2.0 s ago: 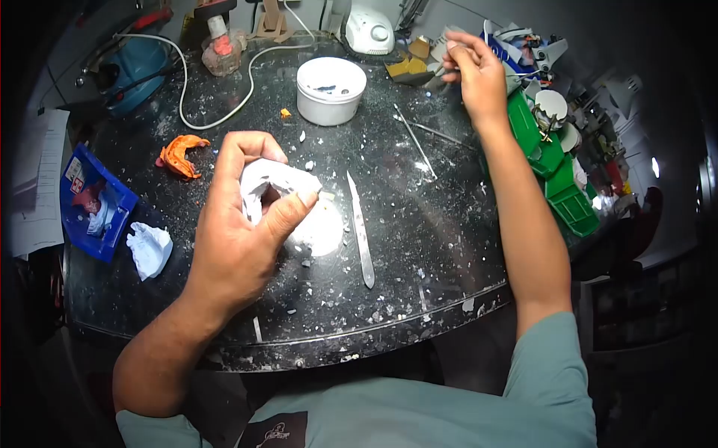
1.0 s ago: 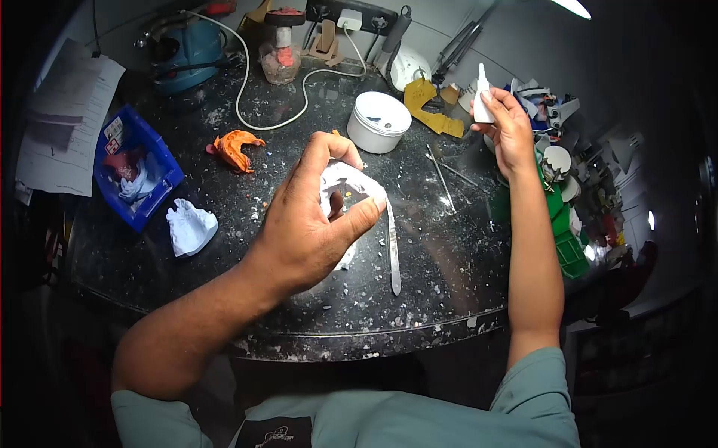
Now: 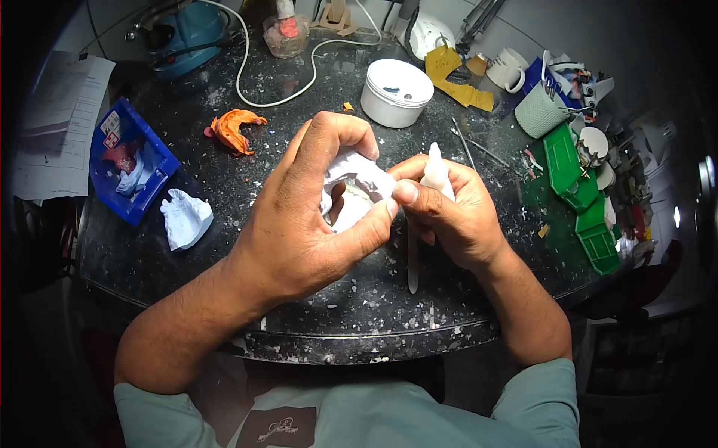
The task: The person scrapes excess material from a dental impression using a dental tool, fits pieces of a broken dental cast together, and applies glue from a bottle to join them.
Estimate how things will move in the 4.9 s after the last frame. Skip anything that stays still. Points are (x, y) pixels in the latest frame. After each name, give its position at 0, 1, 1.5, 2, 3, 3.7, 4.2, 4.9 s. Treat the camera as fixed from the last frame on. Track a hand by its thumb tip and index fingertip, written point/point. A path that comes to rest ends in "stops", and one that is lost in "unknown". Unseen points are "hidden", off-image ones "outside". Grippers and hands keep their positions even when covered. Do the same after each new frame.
small white glue bottle: (436, 176) (443, 172) (446, 151) (470, 170) (451, 151) (457, 139) (442, 194) (440, 196)
left hand: (383, 209)/(365, 148) (384, 217)/(373, 159) (388, 216)/(364, 144) (384, 243)/(372, 154) (387, 232)/(370, 161) (384, 221)/(363, 155) (368, 222)/(364, 153) (376, 231)/(369, 165)
right hand: (403, 186)/(385, 186) (436, 168)/(395, 159) (471, 167)/(436, 119) (502, 186)/(451, 142) (484, 163)/(444, 123) (466, 158)/(454, 129) (386, 200)/(379, 199) (380, 204)/(378, 207)

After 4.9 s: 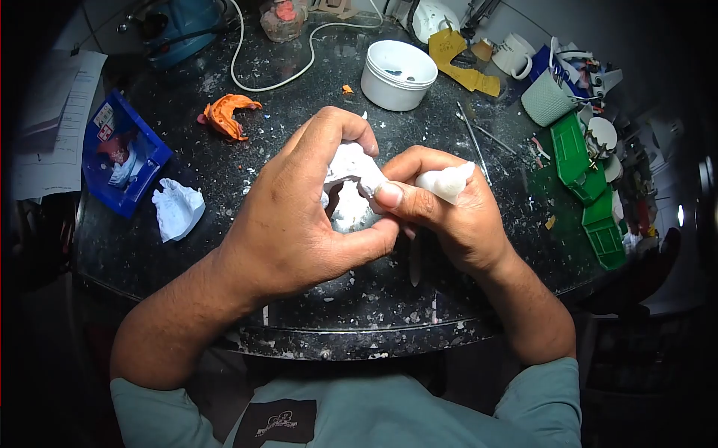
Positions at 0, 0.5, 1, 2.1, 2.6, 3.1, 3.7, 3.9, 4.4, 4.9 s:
broken white plaster dental cast: (355, 168) (356, 176) (354, 176) (340, 167) (337, 173) (340, 173) (342, 179) (346, 183) (359, 184) (394, 219)
small white glue bottle: (445, 183) (439, 182) (457, 125) (429, 151) (426, 155) (426, 156) (432, 160) (434, 164) (485, 116) (519, 86)
left hand: (375, 220)/(367, 148) (375, 227)/(367, 161) (394, 214)/(364, 162) (384, 198)/(351, 157) (376, 198)/(348, 160) (378, 199)/(349, 159) (378, 202)/(352, 164) (381, 208)/(355, 168) (378, 214)/(354, 172) (382, 253)/(382, 191)
right hand: (379, 191)/(377, 194) (378, 195)/(379, 200) (493, 131)/(422, 107) (454, 142)/(418, 136) (441, 149)/(414, 143) (443, 148)/(415, 141) (445, 152)/(418, 147) (446, 156)/(419, 148) (518, 112)/(471, 98) (546, 103)/(489, 57)

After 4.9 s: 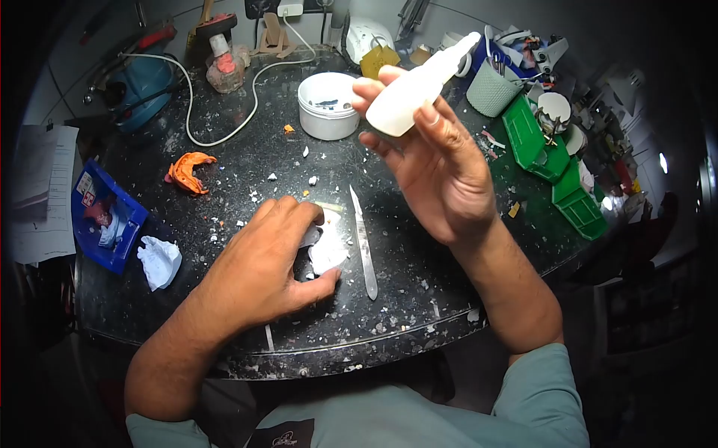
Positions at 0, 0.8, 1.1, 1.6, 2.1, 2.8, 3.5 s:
broken white plaster dental cast: (319, 244) (350, 269) stops
small white glue bottle: (411, 95) (289, 211) (317, 223) (309, 230) (283, 201) (265, 204) (252, 206)
left hand: (330, 274)/(318, 220) (304, 202)/(305, 156) (322, 228)/(325, 190) (313, 225)/(310, 211) (285, 197)/(288, 223) (282, 196)/(276, 214) (275, 200)/(269, 208)
right hand: (435, 104)/(382, 75) (322, 234)/(323, 216) (333, 245)/(364, 217) (341, 202)/(341, 190) (383, 132)/(379, 133) (503, 50)/(505, 44) (495, 65)/(503, 67)

